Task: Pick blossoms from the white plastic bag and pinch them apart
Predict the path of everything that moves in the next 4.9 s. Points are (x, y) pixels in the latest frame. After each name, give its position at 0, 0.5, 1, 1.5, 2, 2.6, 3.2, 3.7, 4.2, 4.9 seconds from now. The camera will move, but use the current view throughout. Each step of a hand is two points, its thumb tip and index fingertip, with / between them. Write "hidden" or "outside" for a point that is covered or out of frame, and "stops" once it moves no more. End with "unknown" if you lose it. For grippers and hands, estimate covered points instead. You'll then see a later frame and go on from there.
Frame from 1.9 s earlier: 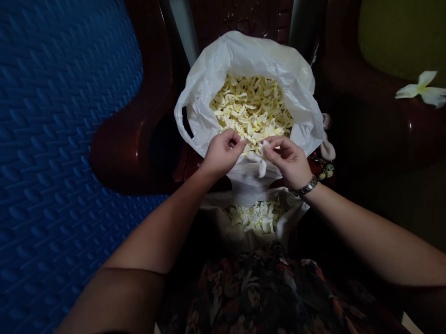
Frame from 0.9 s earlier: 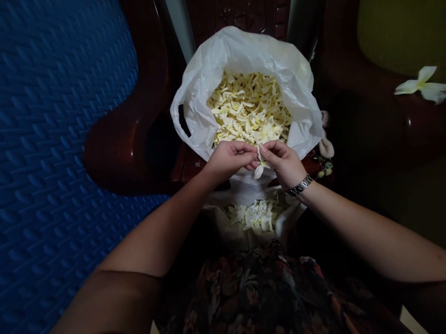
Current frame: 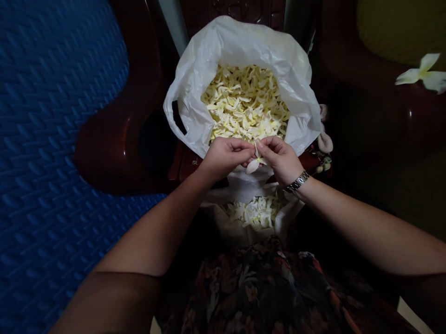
left hand: (255, 153)/(257, 155) (253, 154)/(254, 154) (255, 157)/(255, 155) (256, 157)/(257, 156) (254, 158)/(255, 156) (254, 159)/(255, 156) (253, 158)/(255, 156) (251, 154)/(251, 155) (252, 151)/(244, 151) (254, 152)/(242, 151)
right hand: (256, 142)/(260, 148) (255, 143)/(259, 148) (255, 143)/(259, 148) (256, 141)/(259, 149) (255, 141)/(258, 149) (255, 142)/(258, 149) (255, 141)/(259, 148) (253, 144)/(257, 150) (249, 149)/(258, 147) (248, 151)/(255, 152)

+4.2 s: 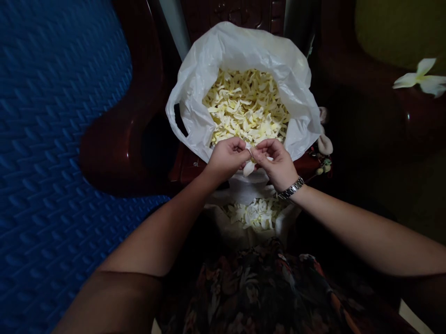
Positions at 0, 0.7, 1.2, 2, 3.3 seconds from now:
white blossom with a broad petal: (249, 164) (250, 166) (274, 163) hidden hidden
left hand: (253, 153)/(245, 153) (254, 154)/(243, 153) (247, 162)/(236, 162) (240, 170)/(243, 172) (271, 151)/(275, 151)
right hand: (250, 151)/(259, 149) (249, 153)/(255, 154) (269, 146)/(275, 147) (254, 189)/(255, 187) (280, 127)/(262, 135)

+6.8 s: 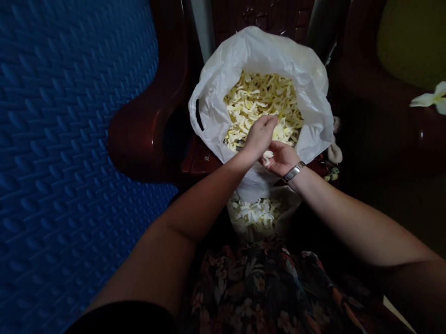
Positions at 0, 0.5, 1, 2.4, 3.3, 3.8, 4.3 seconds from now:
cream blossom with narrow curled petals: (268, 155) (280, 159) (289, 144) (272, 147) (277, 150) (277, 151) (274, 148)
left hand: (276, 115)/(277, 124) (275, 139)/(282, 139) (282, 145)/(284, 148) (271, 137)/(269, 141) (275, 146)/(275, 143) (271, 143)/(273, 139) (270, 142)/(274, 137)
right hand: (266, 142)/(267, 140) (292, 129)/(285, 127) (306, 119)/(290, 119) (273, 142)/(275, 142) (271, 149)/(273, 149) (271, 148)/(272, 143) (276, 143)/(274, 145)

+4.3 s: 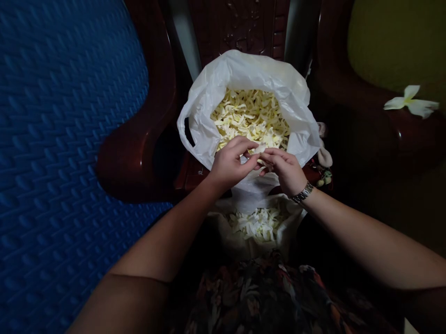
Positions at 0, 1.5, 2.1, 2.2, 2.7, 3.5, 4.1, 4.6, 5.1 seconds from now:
cream blossom with narrow curled petals: (261, 160) (258, 159) (259, 164) (259, 165) (259, 165) (259, 165) (259, 166) (255, 167) (253, 167)
left hand: (256, 155)/(259, 149) (258, 158)/(255, 159) (257, 159)/(261, 158) (257, 159)/(261, 158) (257, 159)/(260, 159) (256, 159)/(260, 159) (257, 159)/(258, 160) (254, 159)/(252, 162) (253, 157)/(251, 159)
right hand: (261, 155)/(261, 157) (260, 154)/(262, 151) (259, 154)/(264, 153) (259, 154)/(264, 153) (259, 154)/(263, 152) (259, 154)/(263, 153) (258, 155)/(262, 154) (255, 157)/(255, 155) (254, 159)/(252, 154)

